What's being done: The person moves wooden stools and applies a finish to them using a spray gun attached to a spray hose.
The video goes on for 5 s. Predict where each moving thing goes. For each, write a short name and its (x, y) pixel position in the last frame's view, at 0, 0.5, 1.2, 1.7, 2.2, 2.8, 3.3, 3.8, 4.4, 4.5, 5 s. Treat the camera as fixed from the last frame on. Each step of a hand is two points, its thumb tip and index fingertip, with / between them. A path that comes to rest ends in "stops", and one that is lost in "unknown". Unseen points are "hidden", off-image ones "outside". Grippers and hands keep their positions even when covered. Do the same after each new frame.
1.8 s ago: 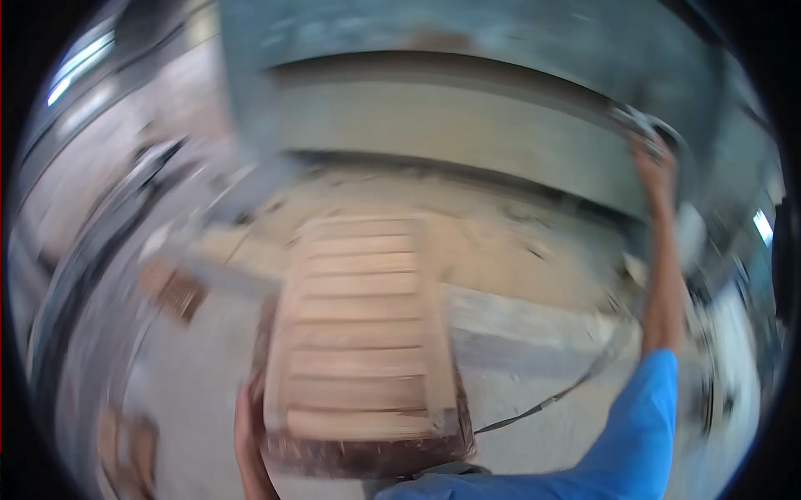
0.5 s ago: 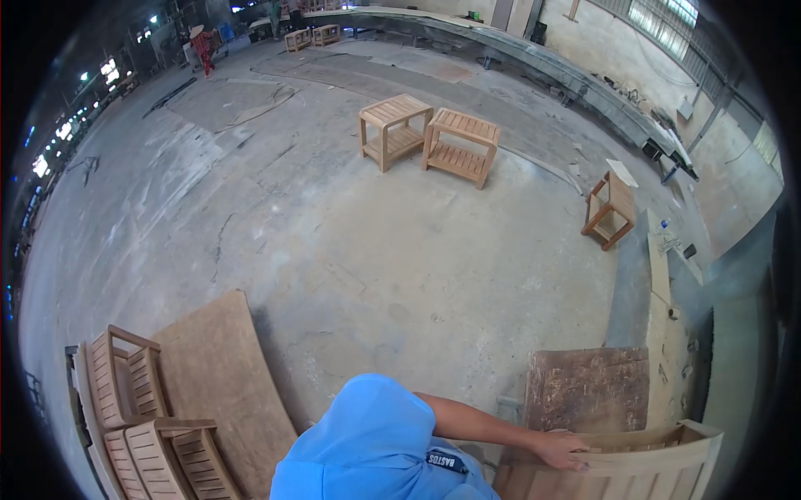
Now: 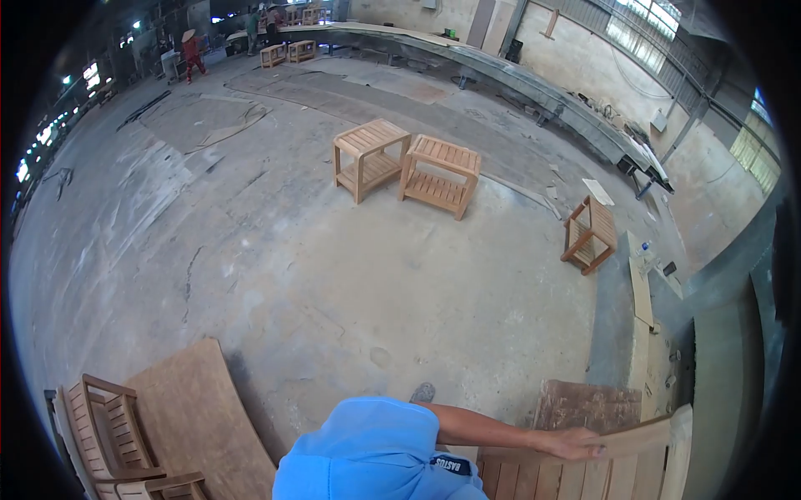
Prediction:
slatted wooden stool: (588, 465) (536, 250) (341, 134) (313, 150) (314, 160) (308, 158) (294, 167) stops
slatted wooden stool: (163, 489) (163, 489) (163, 489) (163, 489) (163, 489) (163, 489) (163, 489) (163, 489) (163, 489) (163, 489) outside
left hand: (599, 452)/(596, 448) (498, 227)/(504, 233) (307, 131)/(312, 142) (290, 136)/(292, 149) (293, 153)/(295, 163) (304, 160)/(303, 175) (303, 260)/(309, 275) (336, 350)/(341, 349) outside outside outside

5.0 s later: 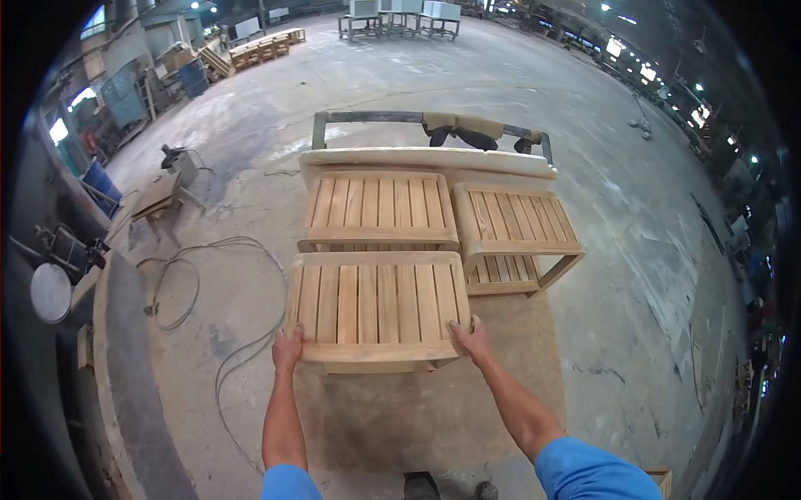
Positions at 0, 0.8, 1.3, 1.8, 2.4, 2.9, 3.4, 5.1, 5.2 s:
slatted wooden stool: (378, 309) (405, 397) (414, 412) outside hidden hidden hidden hidden hidden
left hand: (300, 327)/(284, 329) (334, 435)/(323, 432) (348, 487)/(352, 492) unknown
right hand: (454, 325)/(472, 317) (496, 396)/(500, 396) (497, 396)/(488, 391) outside/(286, 499) unknown

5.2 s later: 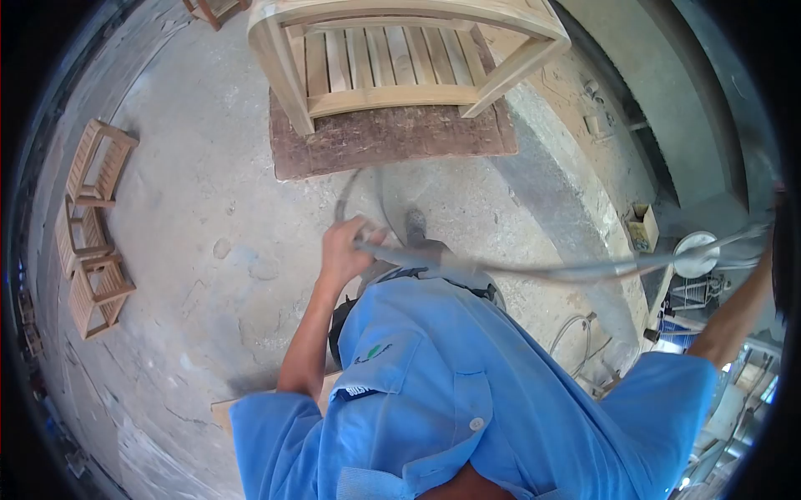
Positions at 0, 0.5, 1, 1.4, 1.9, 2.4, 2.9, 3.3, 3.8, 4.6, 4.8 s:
metal spray gun: hidden (467, 113) (406, 42) (404, 104) (413, 81) (399, 44) (420, 84) (426, 61) (428, 77) (447, 89) (443, 74)
gray spray hose: (501, 269) (452, 286) (411, 298) (371, 339) (385, 316) (381, 312) (383, 323) (381, 313) (387, 307) (378, 301) (377, 300)
left hand: (378, 232)/(370, 232) (304, 220)/(303, 228) (253, 262)/(255, 270) (232, 261)/(240, 267) (246, 257)/(253, 263) (243, 256)/(249, 261) (250, 239)/(253, 245) (253, 239)/(255, 247) (259, 220)/(260, 227) (253, 218)/(256, 227) (253, 217)/(254, 225)

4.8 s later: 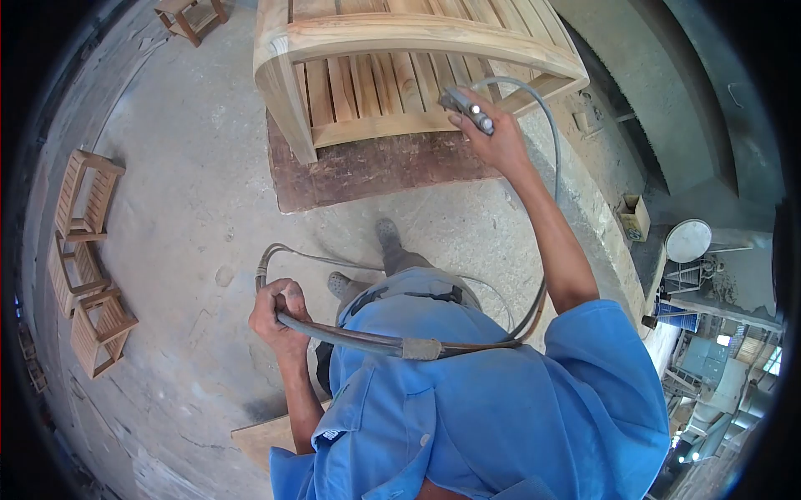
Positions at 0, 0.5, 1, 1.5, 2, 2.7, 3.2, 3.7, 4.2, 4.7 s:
metal spray gun: (467, 110) (484, 120) (483, 113) (472, 87) (479, 92) (500, 132) (506, 137) (507, 141) (474, 141) (454, 144)
gray spray hose: (421, 349) (420, 344) (428, 336) (423, 337) (412, 339) (417, 334) (426, 323) (425, 317) (417, 319) (409, 322)
left hand: (288, 283)/(288, 288) (295, 276)/(292, 281) (300, 264)/(297, 270) (292, 270)/(292, 275) (283, 273)/(283, 278) (290, 265)/(288, 270) (296, 255)/(296, 263) (298, 243)/(298, 250) (288, 244)/(289, 254) (278, 253)/(278, 263)
right hand: (453, 118)/(460, 90) (469, 130)/(475, 100) (469, 122)/(475, 94) (458, 93)/(469, 72) (465, 99)/(476, 77) (487, 138)/(498, 113) (492, 145)/(500, 121) (492, 147)/(503, 122) (460, 153)/(468, 122) (439, 155)/(445, 123)

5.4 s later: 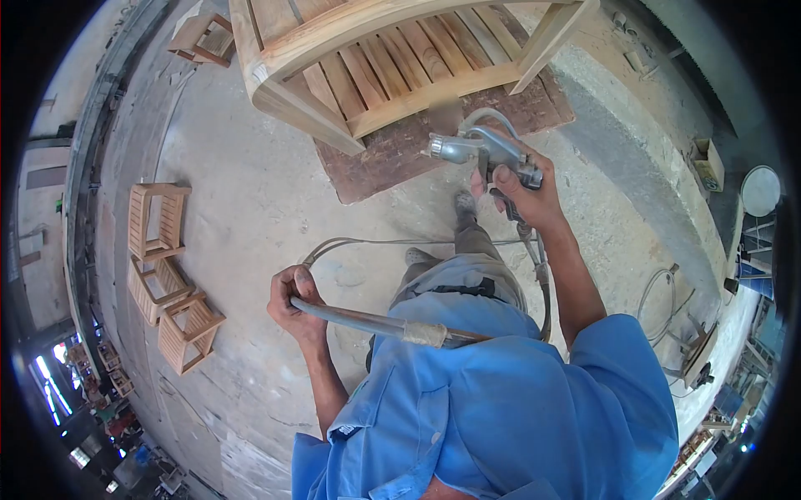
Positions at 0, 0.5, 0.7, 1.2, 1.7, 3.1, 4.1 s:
metal spray gun: (486, 155) (491, 139) (493, 161) (491, 192) (546, 302) (565, 158) (539, 83)
gray spray hose: (424, 334) (501, 366) (518, 361) (467, 410) (402, 446) (419, 345) (322, 315)
left hand: (297, 268)/(303, 273) (337, 333)/(344, 331) (372, 334)/(374, 335) (346, 375)/(351, 374) (312, 392)/(317, 386) (329, 261)/(332, 266) (269, 227)/(275, 230)
right hand: (494, 170)/(482, 134) (499, 158)/(480, 112) (491, 172)/(481, 148) (487, 207)/(484, 174) (526, 305)/(557, 280) (551, 158)/(573, 137) (517, 78)/(535, 70)

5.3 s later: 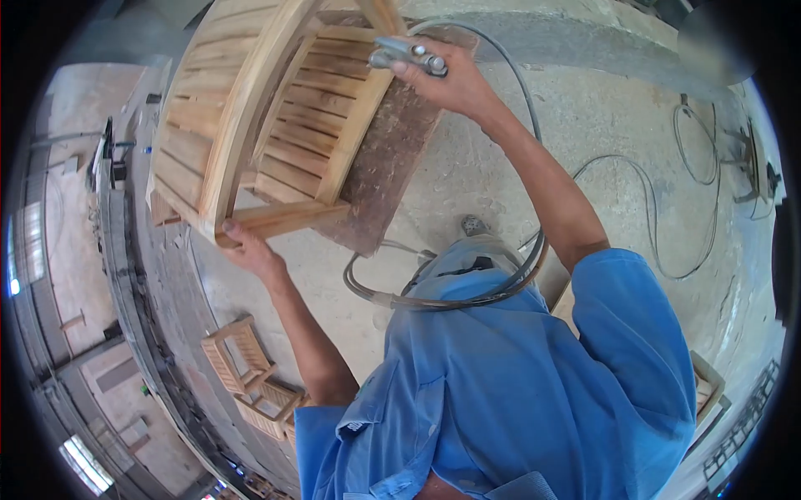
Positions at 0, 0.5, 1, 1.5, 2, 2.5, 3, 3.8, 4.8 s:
slatted wooden stool: (269, 119) (258, 105) (267, 97) (281, 81) (288, 74) (287, 79) (291, 83) (276, 63) (269, 39)
metal spray gun: (408, 55) outside (302, 8) outside (219, 64) (210, 94) (256, 109) (456, 168) (452, 106)
gray spray hose: (451, 302) (450, 214) (449, 154) (448, 85) (324, 91) (327, 130) (369, 151) (521, 243) (442, 228)
left hand: (229, 223)/(221, 215) (143, 173)/(153, 171) (141, 141)/(151, 149) (153, 115)/(159, 119) (155, 102)/(164, 105) (154, 106)/(162, 105) (167, 95)/(165, 102) (172, 99)/(165, 113) (172, 98)/(178, 104)
right hand: (394, 71)/(394, 46) (294, 15)/outside (297, 24)/(294, 2) (311, 0)/outside (211, 83)/(207, 61) (207, 108)/(204, 89) (252, 122)/(251, 103) (445, 178)/(453, 147) (444, 109)/(446, 99)

